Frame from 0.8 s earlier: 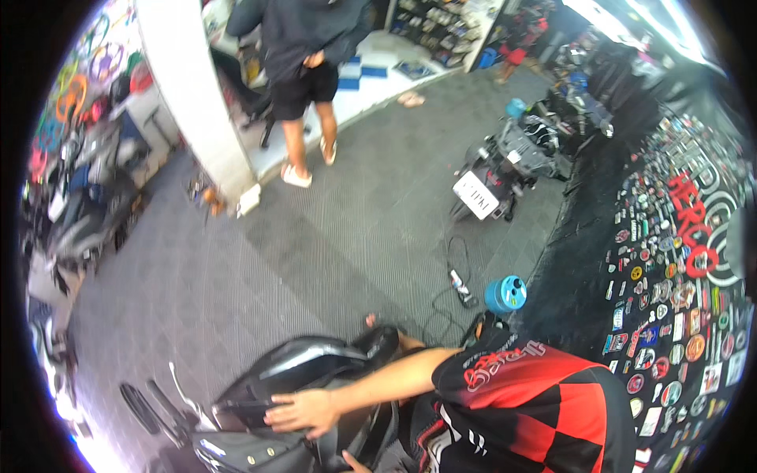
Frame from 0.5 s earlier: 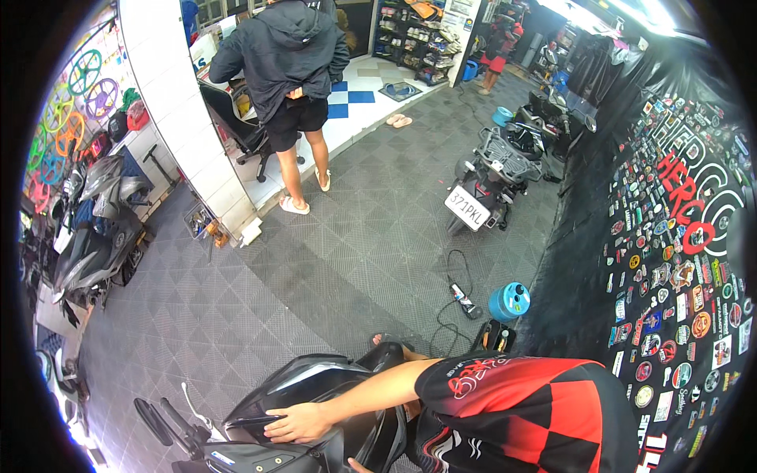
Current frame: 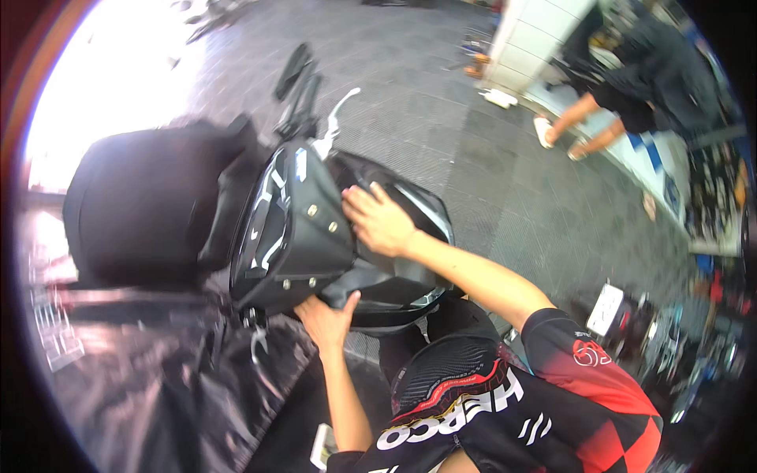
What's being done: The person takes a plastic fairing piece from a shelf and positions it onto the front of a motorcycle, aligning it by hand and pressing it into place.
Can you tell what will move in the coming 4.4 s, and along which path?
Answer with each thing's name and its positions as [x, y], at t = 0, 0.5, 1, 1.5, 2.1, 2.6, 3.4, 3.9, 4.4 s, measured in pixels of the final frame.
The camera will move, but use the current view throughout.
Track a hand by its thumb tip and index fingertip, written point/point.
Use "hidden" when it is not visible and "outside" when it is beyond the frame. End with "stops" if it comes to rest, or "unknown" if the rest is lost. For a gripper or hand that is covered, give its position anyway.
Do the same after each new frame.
left hand: [357, 295]/[305, 284] [362, 294]/[302, 284] [360, 294]/[300, 288] [361, 298]/[303, 290] [362, 296]/[300, 283] [361, 290]/[302, 290] [406, 309]/[348, 296] [403, 300]/[351, 275] [468, 302]/[452, 275]
right hand: [356, 229]/[344, 202] [347, 212]/[340, 187] [347, 211]/[340, 186] [389, 217]/[372, 181] [348, 215]/[337, 197] [353, 222]/[340, 200] [404, 290]/[387, 265] [428, 304]/[425, 289] [570, 359]/[563, 364]

